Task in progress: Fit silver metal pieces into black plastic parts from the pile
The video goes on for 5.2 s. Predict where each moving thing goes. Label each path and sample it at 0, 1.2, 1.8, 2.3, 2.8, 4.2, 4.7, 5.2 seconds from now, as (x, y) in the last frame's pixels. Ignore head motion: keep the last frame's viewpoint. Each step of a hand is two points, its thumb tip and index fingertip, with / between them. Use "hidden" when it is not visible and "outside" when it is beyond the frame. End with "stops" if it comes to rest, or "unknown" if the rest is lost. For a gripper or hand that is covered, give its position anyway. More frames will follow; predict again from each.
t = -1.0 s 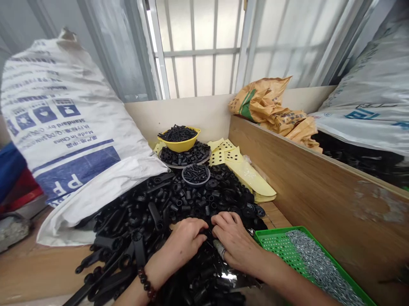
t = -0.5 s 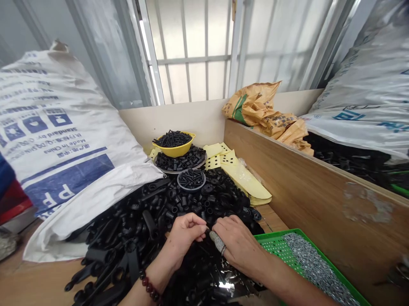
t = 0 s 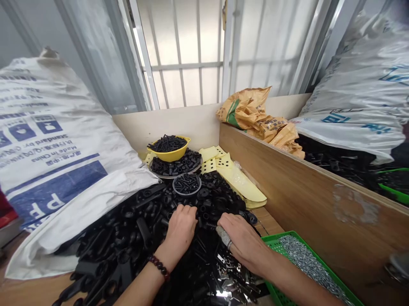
small black plastic part: hidden (218, 278) (222, 299) outside outside outside outside outside
left hand: (195, 219)/(201, 215) (219, 282)/(229, 276) (224, 297)/(228, 294) outside outside outside outside outside
right hand: (235, 240)/(223, 239) (232, 277)/(244, 300) outside outside outside outside outside outside

